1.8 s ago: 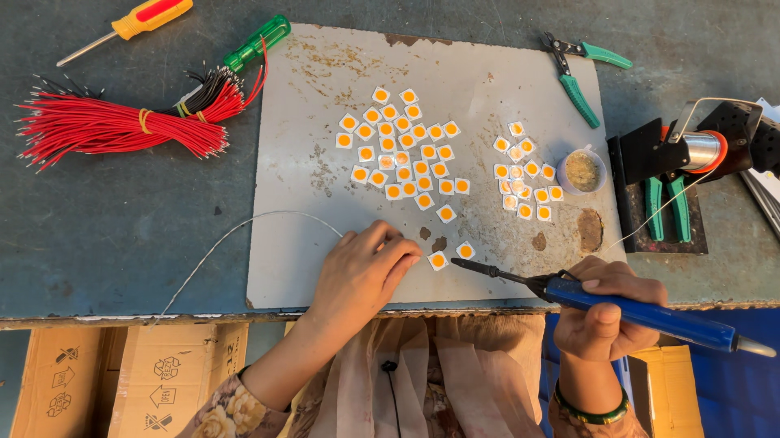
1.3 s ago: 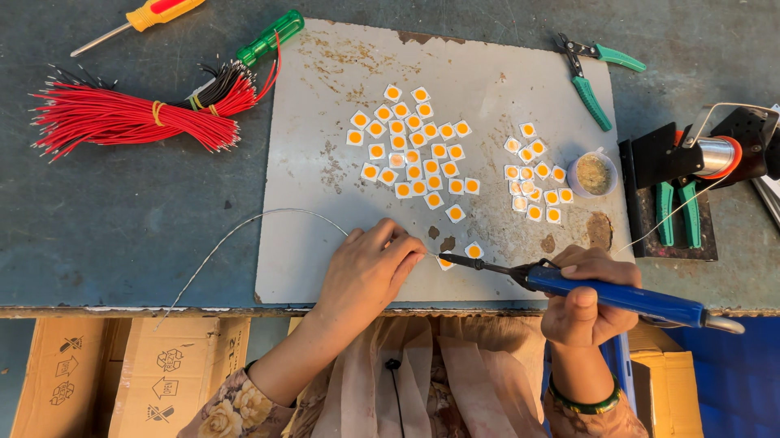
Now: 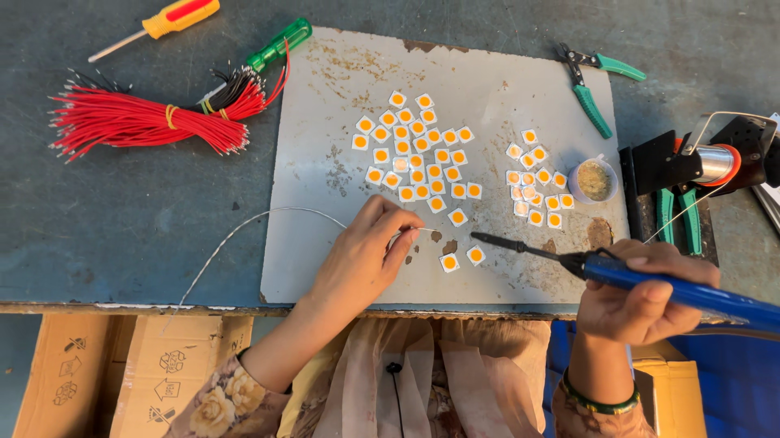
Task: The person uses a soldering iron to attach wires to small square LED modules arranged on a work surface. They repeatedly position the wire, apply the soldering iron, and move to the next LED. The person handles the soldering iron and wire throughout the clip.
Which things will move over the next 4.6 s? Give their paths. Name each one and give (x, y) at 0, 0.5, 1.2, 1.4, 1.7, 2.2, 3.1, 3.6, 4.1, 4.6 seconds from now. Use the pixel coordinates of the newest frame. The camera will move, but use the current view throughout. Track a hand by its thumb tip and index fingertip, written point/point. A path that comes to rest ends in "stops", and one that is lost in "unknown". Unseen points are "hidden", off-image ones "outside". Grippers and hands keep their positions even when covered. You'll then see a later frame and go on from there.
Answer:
blue soldering iron: (622, 274) (598, 241) (589, 249) (586, 247) (585, 250) (594, 250) (593, 250) (583, 248) (574, 250) (607, 250)
length of solder wire: (284, 208) (313, 181) stops
left hand: (415, 235)/(415, 227) (444, 213)/(441, 209) (444, 214)/(441, 210) (445, 215)/(441, 210) (448, 213)/(442, 207) (448, 214)/(443, 208) (448, 214)/(446, 207) (448, 213)/(446, 205) (452, 215)/(450, 208) (449, 207)/(443, 202)
right hand: (666, 283)/(658, 265) (617, 246)/(608, 232) (604, 256)/(601, 238) (600, 254)/(598, 238) (592, 255)/(596, 237) (604, 255)/(608, 237) (599, 256)/(605, 237) (583, 252)/(591, 235) (566, 252)/(577, 236) (624, 256)/(623, 236)

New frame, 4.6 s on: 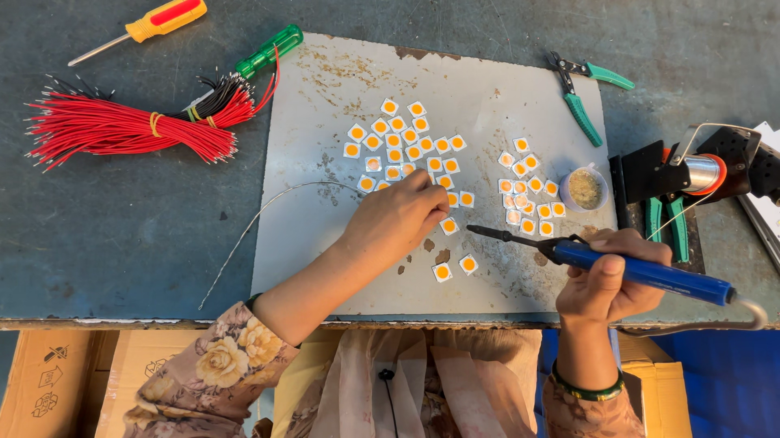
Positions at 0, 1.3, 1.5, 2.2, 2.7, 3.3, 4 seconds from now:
blue soldering iron: (597, 260) (560, 247) (581, 252) (582, 258) (574, 263) (577, 263) (587, 262)
length of solder wire: (302, 185) (291, 186) (292, 187) (315, 195) stops
right hand: (615, 268)/(613, 246) (565, 253)/(574, 233) (592, 258)/(600, 236) (593, 261)/(597, 244) (585, 268)/(588, 250) (588, 270)/(592, 250) (601, 268)/(604, 248)

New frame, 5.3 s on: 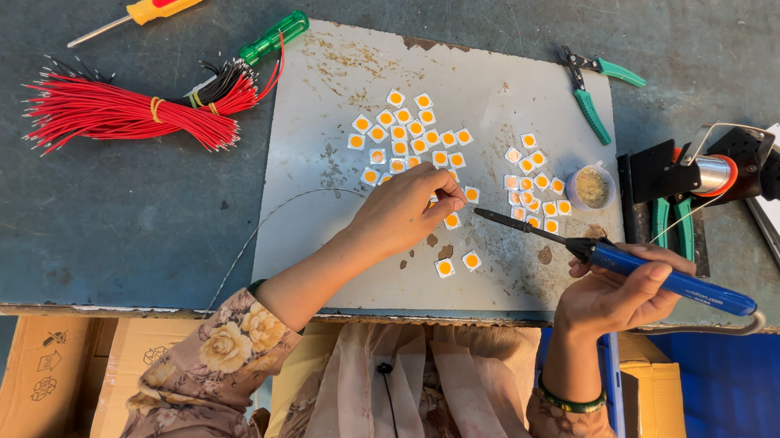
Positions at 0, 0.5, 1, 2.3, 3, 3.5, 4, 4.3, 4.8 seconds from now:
blue soldering iron: (615, 259) (604, 264) (588, 259) (682, 306) (678, 313) (666, 283) (593, 260) (609, 250) (599, 251)
length of solder wire: (314, 190) (314, 184) (312, 184) (353, 204) (360, 202) (312, 183) (304, 184) stops
square LED module: (452, 220) (452, 220) (452, 220) (500, 242) (506, 235) (510, 231) stops
square LED module: (472, 195) (472, 195) (472, 195) (472, 195) (472, 195) (461, 203) (462, 229) stops
left hand: (459, 203)/(451, 200) (450, 196)/(443, 192) (448, 198)/(442, 194) (489, 236)/(485, 227) (477, 261)/(491, 256) (453, 202)/(453, 197) (445, 224)/(442, 212) (445, 208)/(446, 202) (436, 210)/(427, 203)
right hand: (668, 271)/(638, 257) (637, 271)/(617, 257) (615, 262)/(605, 248) (739, 329)/(699, 312) (748, 348)/(703, 332) (721, 310)/(669, 292) (644, 272)/(614, 259) (662, 262)/(630, 249) (650, 261)/(619, 250)

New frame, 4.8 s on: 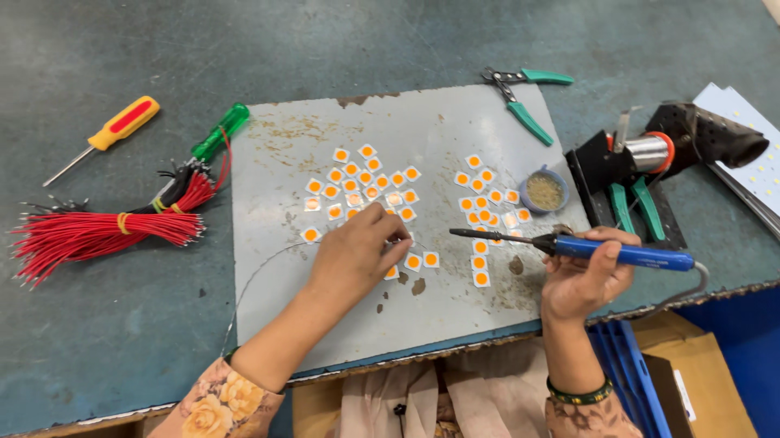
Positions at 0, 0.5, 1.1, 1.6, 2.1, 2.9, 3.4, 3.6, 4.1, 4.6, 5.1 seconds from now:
blue soldering iron: (573, 246) (558, 250) (564, 260) (559, 263) (586, 265) (574, 288) (573, 294) (566, 300) (593, 291) (581, 292) (568, 291)
length of solder wire: (280, 251) (280, 256) (285, 254) (285, 254) (283, 252) (295, 259) stops
left hand: (408, 243)/(398, 239) (414, 248)/(405, 244) (413, 249)/(407, 245) (417, 251)/(408, 248) (414, 241)/(407, 237) (429, 266)/(418, 259) (430, 266)/(420, 259) (431, 266)/(422, 259) (425, 256)/(416, 250) (429, 263)/(419, 257) (428, 263)/(419, 258)
right hand: (620, 246)/(594, 239) (589, 247)/(578, 239) (591, 258)/(585, 251) (582, 260)/(583, 250) (622, 260)/(628, 244) (601, 287)/(600, 277) (595, 295)/(597, 282) (582, 303)/(588, 286) (627, 287)/(616, 283) (605, 292)/(600, 281) (588, 296)/(588, 277)

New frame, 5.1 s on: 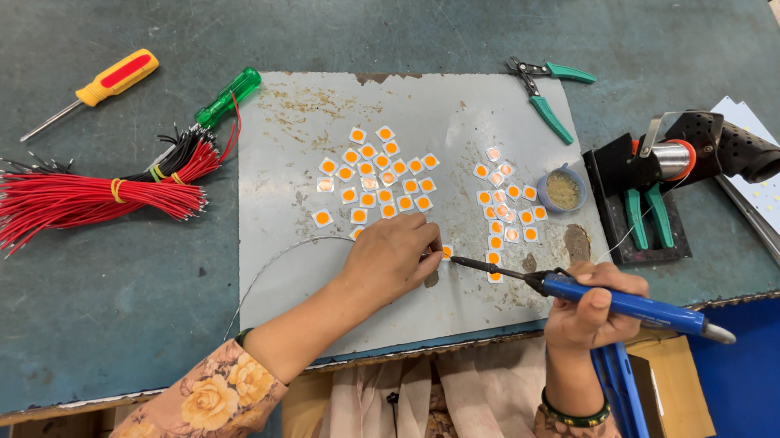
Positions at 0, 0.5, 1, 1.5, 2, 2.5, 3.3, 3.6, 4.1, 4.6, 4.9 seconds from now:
blue soldering iron: (578, 292) (611, 292) (661, 289) (660, 303) (585, 264) (581, 270) (567, 278) (568, 290) (564, 292) (559, 298) (581, 289)
length of solder wire: (300, 243) (293, 238) (315, 240) (263, 271) (279, 237) (278, 242) (284, 239) stops
square LED module: (446, 252) (446, 252) (474, 221) stops
left hand: (436, 254)/(427, 249) (433, 245)/(426, 238) (458, 254)/(457, 240) (390, 221)/(388, 218) (412, 230)/(408, 227) (404, 226)/(403, 222) (411, 248)/(416, 240) (419, 253)/(408, 250) (418, 255)/(408, 253) (420, 253)/(410, 251) (421, 249)/(413, 247)
right hand: (601, 299)/(597, 280) (649, 299)/(633, 285) (713, 304)/(666, 291) (722, 322)/(673, 309) (621, 272)/(606, 262) (624, 279)/(602, 270) (605, 287)/(588, 271) (607, 297)/(593, 285) (595, 298)/(585, 283) (577, 315)/(581, 284) (603, 301)/(603, 277)

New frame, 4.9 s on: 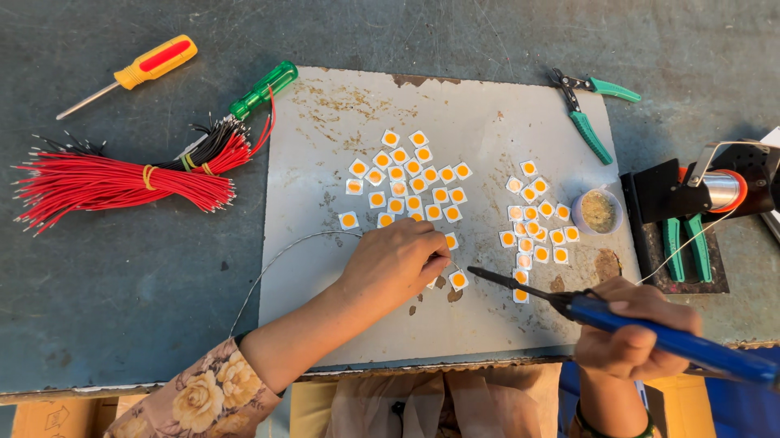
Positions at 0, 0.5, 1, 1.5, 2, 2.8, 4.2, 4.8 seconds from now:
blue soldering iron: (613, 319) (599, 322) (594, 306) (650, 299) (606, 337) (582, 354) (647, 318) (587, 300)
left hand: (444, 260)/(435, 257) (445, 260)/(436, 257) (444, 262)/(437, 259) (445, 265)/(437, 260) (443, 279)/(433, 274) (441, 278)/(437, 273) (422, 251)/(415, 244) (426, 248)/(420, 243)
right hand: (638, 335)/(636, 308) (622, 332)/(619, 308) (612, 313)/(612, 291) (725, 311)/(682, 302) (646, 349)/(628, 329) (602, 375)/(606, 340) (709, 341)/(663, 324) (629, 314)/(609, 297)

